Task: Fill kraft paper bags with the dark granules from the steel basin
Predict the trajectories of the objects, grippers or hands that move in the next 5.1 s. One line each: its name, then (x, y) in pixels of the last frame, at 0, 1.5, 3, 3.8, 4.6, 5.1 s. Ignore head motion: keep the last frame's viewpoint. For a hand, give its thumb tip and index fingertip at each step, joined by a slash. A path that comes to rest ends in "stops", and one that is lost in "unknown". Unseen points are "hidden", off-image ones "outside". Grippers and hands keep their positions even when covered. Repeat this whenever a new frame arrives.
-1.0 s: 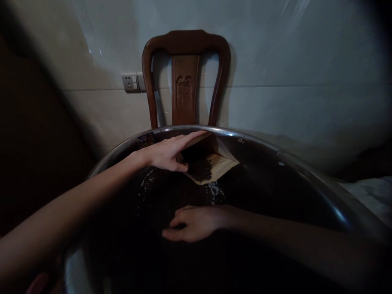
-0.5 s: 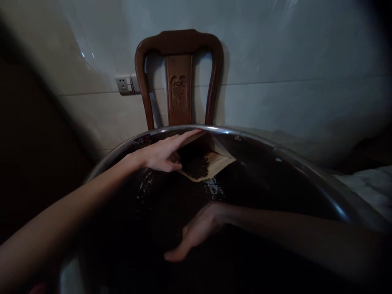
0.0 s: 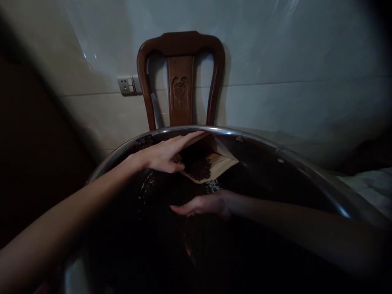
kraft paper bag: (205, 158) (203, 164) (205, 160) (197, 165) (203, 162) (203, 163)
right hand: (171, 209)/(181, 229) (195, 165)/(192, 164) unknown

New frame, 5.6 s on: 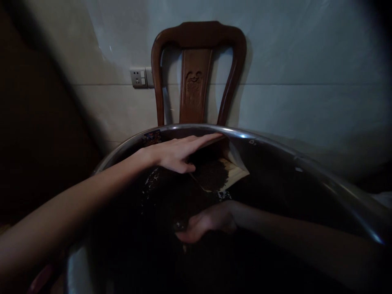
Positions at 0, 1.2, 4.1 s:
kraft paper bag: (216, 165) (206, 139) (217, 144)
left hand: (194, 169)/(224, 134) (187, 140)/(216, 115) (192, 137)/(214, 115)
right hand: (176, 246)/(189, 256) (222, 149)/(219, 147) (195, 199)/(190, 183)

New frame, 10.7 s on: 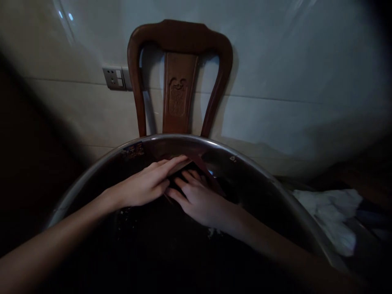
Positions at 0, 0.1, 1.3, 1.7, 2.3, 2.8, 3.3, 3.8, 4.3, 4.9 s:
kraft paper bag: (193, 178) (194, 176) (192, 195) (194, 195) (192, 197) (189, 178) (196, 185) (191, 177) (189, 181) (190, 172)
left hand: (167, 181)/(188, 157) (166, 179)/(188, 156) (170, 181)/(194, 161) (171, 182)/(194, 161) (168, 180)/(192, 160) (166, 180)/(192, 160) (168, 175)/(195, 163) (160, 172)/(191, 164) (162, 174)/(191, 160) (158, 171)/(187, 149)
right hand: (169, 190)/(168, 181) (171, 191)/(168, 181) (196, 242)/(186, 226) (180, 287)/(195, 272) (174, 288)/(177, 284) (176, 203)/(175, 201) (193, 169)/(181, 169) (202, 169)/(194, 172) (199, 176)/(188, 165) (212, 178)/(205, 173)

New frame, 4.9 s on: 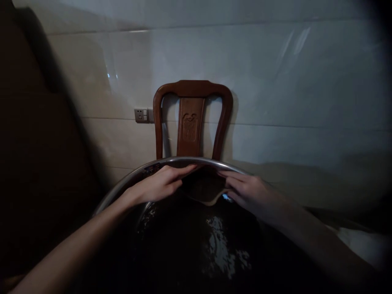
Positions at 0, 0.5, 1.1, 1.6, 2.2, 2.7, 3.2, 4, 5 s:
kraft paper bag: (205, 185) (200, 174) (212, 184) (215, 186) (215, 188) (215, 189) (206, 184) (215, 192) (214, 197)
left hand: (179, 181)/(202, 163) (177, 174)/(197, 155) (182, 179)/(198, 158) (185, 180)/(201, 160) (185, 182)/(200, 162) (185, 183)/(201, 162) (186, 185)/(202, 163) (189, 185)/(203, 164) (188, 188)/(202, 169)
right hand: (225, 192)/(219, 188) (233, 178)/(223, 181) (198, 285)/outside unknown

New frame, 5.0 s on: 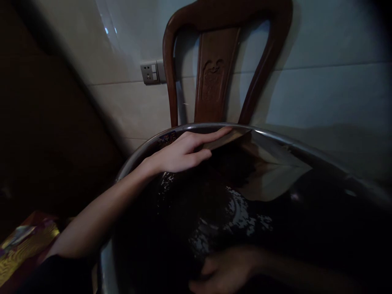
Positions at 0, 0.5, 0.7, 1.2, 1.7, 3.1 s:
kraft paper bag: (251, 165) (251, 168) (253, 166) (243, 151) (253, 159) (257, 169)
left hand: (214, 154)/(235, 129) (214, 157)/(239, 131) (214, 156)/(238, 130) (215, 158)/(242, 132) stops

